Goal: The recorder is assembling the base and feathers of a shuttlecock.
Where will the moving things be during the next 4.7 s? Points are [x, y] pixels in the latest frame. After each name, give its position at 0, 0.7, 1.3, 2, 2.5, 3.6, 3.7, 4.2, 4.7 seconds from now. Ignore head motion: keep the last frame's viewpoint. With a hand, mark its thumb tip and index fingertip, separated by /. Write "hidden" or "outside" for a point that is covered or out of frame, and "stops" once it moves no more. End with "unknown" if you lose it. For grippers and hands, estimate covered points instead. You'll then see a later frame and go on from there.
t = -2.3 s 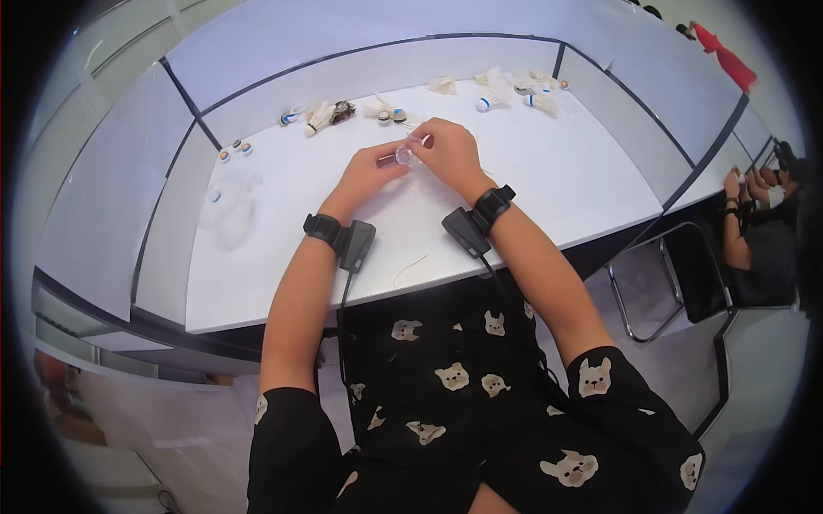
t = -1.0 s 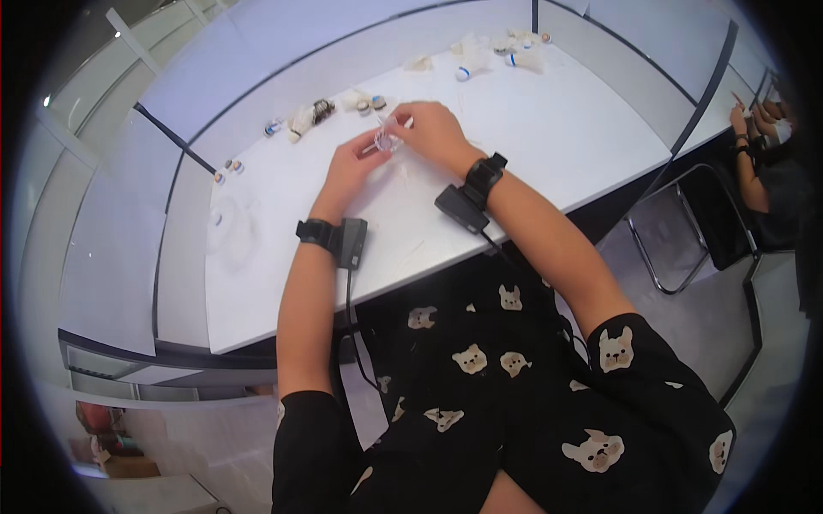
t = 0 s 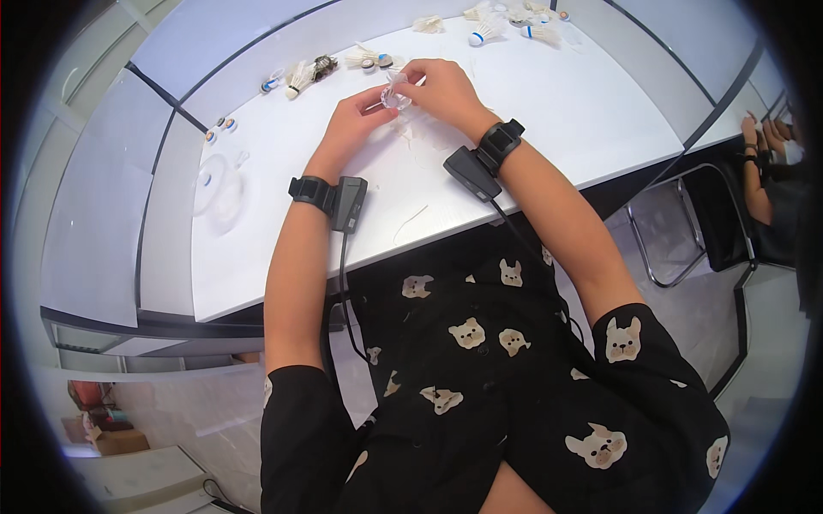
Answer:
shuttlecock base with white plastic feather holder: [393, 98] [395, 98] [394, 96] [396, 96] [391, 96] [375, 93] [367, 91] [357, 92] [360, 94]
white feather: [397, 81] [400, 79] [399, 78] [399, 78] [398, 79] [403, 88] [402, 88] [410, 98] hidden
left hand: [395, 114]/[394, 90] [396, 112]/[398, 91] [398, 112]/[397, 90] [399, 112]/[397, 89] [397, 112]/[393, 90] [386, 106]/[376, 86] [381, 101]/[368, 83] [373, 99]/[357, 87] [375, 100]/[359, 87]
right hand: [396, 88]/[403, 85] [397, 92]/[403, 84] [398, 92]/[402, 83] [399, 87]/[405, 79] [399, 91]/[405, 87] [416, 91]/[413, 84] [418, 90]/[415, 82] [416, 107]/[413, 92] [411, 96]/[414, 90]

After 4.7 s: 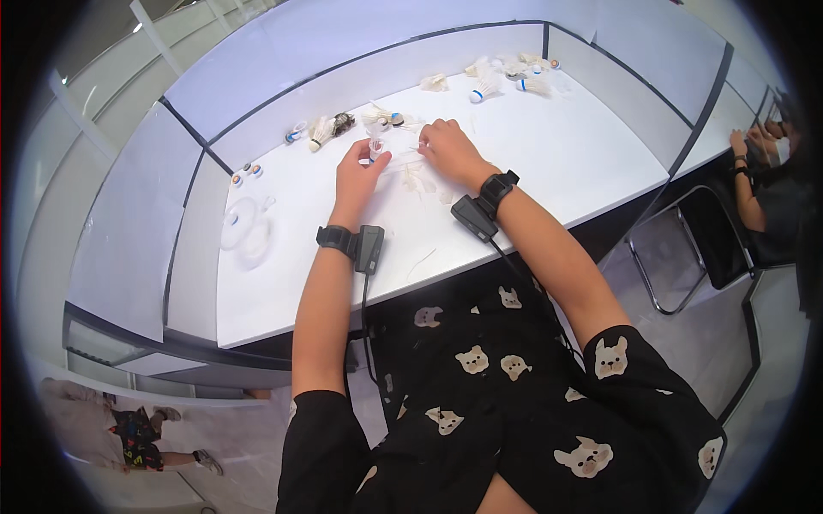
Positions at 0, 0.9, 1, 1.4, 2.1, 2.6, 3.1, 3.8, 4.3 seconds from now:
white feather: [411, 153] [407, 142] [407, 141] [411, 136] [413, 126] stops
right hand: [420, 150]/[423, 145] [415, 140]/[416, 136] [415, 140]/[415, 136] [421, 138]/[414, 131] [423, 123]/[424, 122] unknown

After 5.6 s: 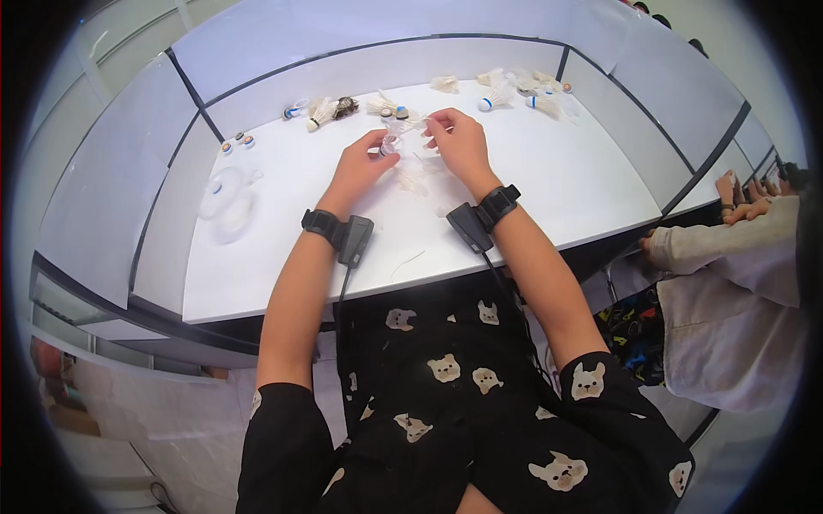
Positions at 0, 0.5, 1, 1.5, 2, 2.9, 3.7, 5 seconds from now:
white feather: [418, 127] [420, 127] [430, 130] [429, 144] [443, 138] [477, 166] stops
right hand: [429, 123]/[429, 123] [430, 122]/[430, 123] [438, 136]/[441, 129] [438, 138]/[443, 126] [443, 135]/[452, 136] [479, 175]/[486, 184] [505, 200]/[511, 205] [507, 189]/[509, 197]

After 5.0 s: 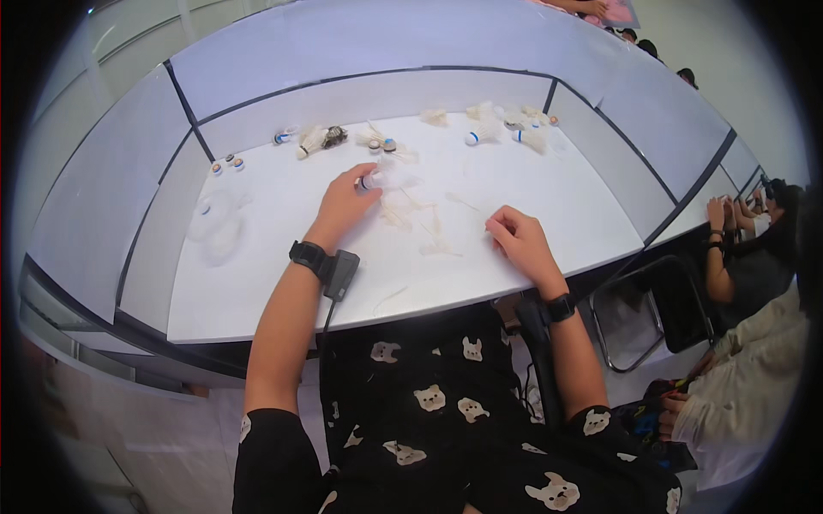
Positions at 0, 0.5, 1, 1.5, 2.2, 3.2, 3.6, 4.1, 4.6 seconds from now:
white feather: [463, 202] [459, 200] [425, 170] [423, 164] [423, 162] [407, 184] [409, 170] [403, 170] [402, 171]
right hand: [490, 224]/[492, 231] [459, 209]/[466, 217] [430, 167]/[430, 178] [430, 160]/[430, 169] [430, 159]/[430, 169] [418, 187]/[420, 184] [419, 167]/[421, 173] [413, 172]/[417, 178] [413, 174]/[416, 180]

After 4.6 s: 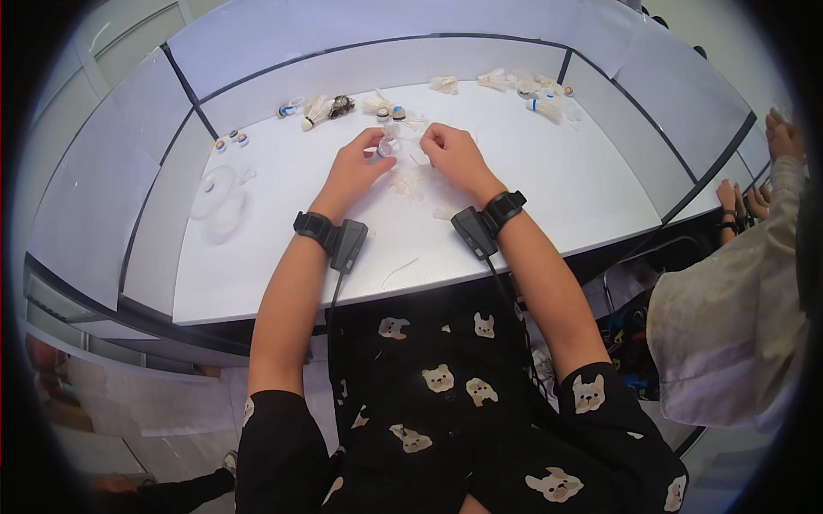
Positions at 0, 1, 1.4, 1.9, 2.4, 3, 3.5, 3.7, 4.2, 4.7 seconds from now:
shuttlecock base with white plastic feather holder: [387, 148] [397, 153] [399, 153] stops
left hand: [393, 162]/[386, 135] [398, 167]/[397, 138] [398, 168]/[399, 138] [399, 168]/[397, 138] [399, 169]/[399, 139] stops

